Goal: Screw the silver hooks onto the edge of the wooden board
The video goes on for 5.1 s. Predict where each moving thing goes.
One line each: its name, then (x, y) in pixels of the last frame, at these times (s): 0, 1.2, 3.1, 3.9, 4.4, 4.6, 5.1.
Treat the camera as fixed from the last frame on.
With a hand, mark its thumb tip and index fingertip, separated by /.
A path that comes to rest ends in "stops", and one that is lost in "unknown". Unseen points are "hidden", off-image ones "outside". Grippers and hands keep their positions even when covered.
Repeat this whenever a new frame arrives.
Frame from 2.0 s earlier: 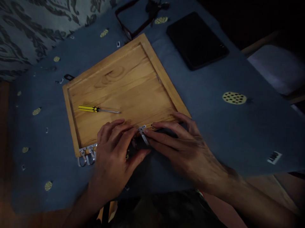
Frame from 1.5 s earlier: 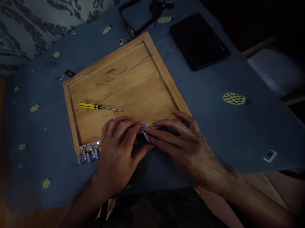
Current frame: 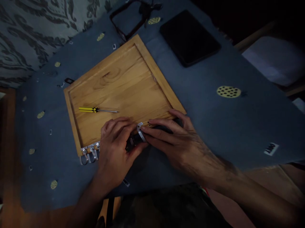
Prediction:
right hand: (155, 139)/(141, 136) (163, 138)/(138, 136) (159, 133)/(143, 134) (160, 138)/(139, 140) stops

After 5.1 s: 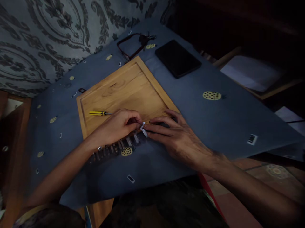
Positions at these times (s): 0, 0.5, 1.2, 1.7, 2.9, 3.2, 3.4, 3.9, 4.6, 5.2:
yellow and black screwdriver: (103, 113) (103, 113) (103, 113) (103, 113) (103, 113) (103, 113) (104, 113) (93, 118) (120, 128) (125, 127)
left hand: (138, 125)/(141, 128) (140, 125)/(142, 128) (140, 126)/(142, 127) (140, 127)/(139, 126) (121, 118)/(125, 118) (89, 116)/(98, 108) (92, 118)/(98, 111) (81, 116)/(80, 114) (110, 122)/(110, 117) (119, 121)/(117, 117)

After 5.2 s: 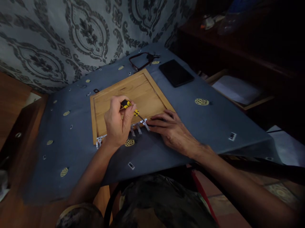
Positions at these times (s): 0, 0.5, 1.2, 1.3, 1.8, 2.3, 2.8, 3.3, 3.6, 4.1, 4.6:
yellow and black screwdriver: (135, 111) (135, 110) (135, 110) (134, 109) (126, 107) (137, 119) (139, 118) (140, 118) (140, 119) (137, 118) (119, 113)
left hand: (133, 104)/(131, 103) (131, 103)/(136, 97) (140, 108)/(135, 98) (138, 108)/(135, 96) (131, 107)/(131, 91) (143, 119)/(141, 121) (144, 118)/(142, 121) (140, 118)/(141, 121) (138, 119)/(142, 122) (141, 119)/(143, 120) (129, 86)/(128, 106)

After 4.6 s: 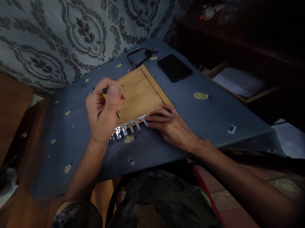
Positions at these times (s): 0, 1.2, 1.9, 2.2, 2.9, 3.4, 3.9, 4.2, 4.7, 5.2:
yellow and black screwdriver: (112, 106) (134, 108) (136, 105) (133, 104) (133, 104) (134, 104) stops
left hand: (120, 80)/(123, 101) (123, 78)/(130, 102) (137, 84)/(138, 96) (140, 96)/(134, 100) (137, 99)/(137, 94) (138, 96)/(142, 88) (135, 97)/(138, 91) (135, 97)/(140, 89) (138, 96)/(144, 89) (138, 96)/(142, 87)

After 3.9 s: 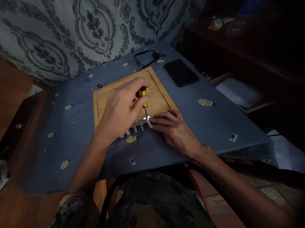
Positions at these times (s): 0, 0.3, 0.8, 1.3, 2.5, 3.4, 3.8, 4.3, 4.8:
left hand: (146, 97)/(151, 91) (146, 97)/(153, 89) (150, 97)/(157, 90) (150, 96)/(155, 88) (149, 98)/(155, 94) (150, 98)/(157, 91) (148, 100)/(155, 94) (141, 100)/(150, 88) (142, 98)/(147, 92)

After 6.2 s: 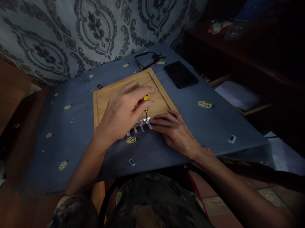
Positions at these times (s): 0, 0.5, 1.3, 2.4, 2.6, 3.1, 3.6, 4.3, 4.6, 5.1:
yellow and black screwdriver: (146, 107) (145, 109) (130, 111) (119, 117) stops
left hand: (149, 100)/(158, 94) (145, 104)/(154, 98) (121, 104)/(121, 103) (150, 129)/(146, 121) (150, 129)/(147, 122) (150, 129)/(147, 121) (149, 129)/(148, 120) stops

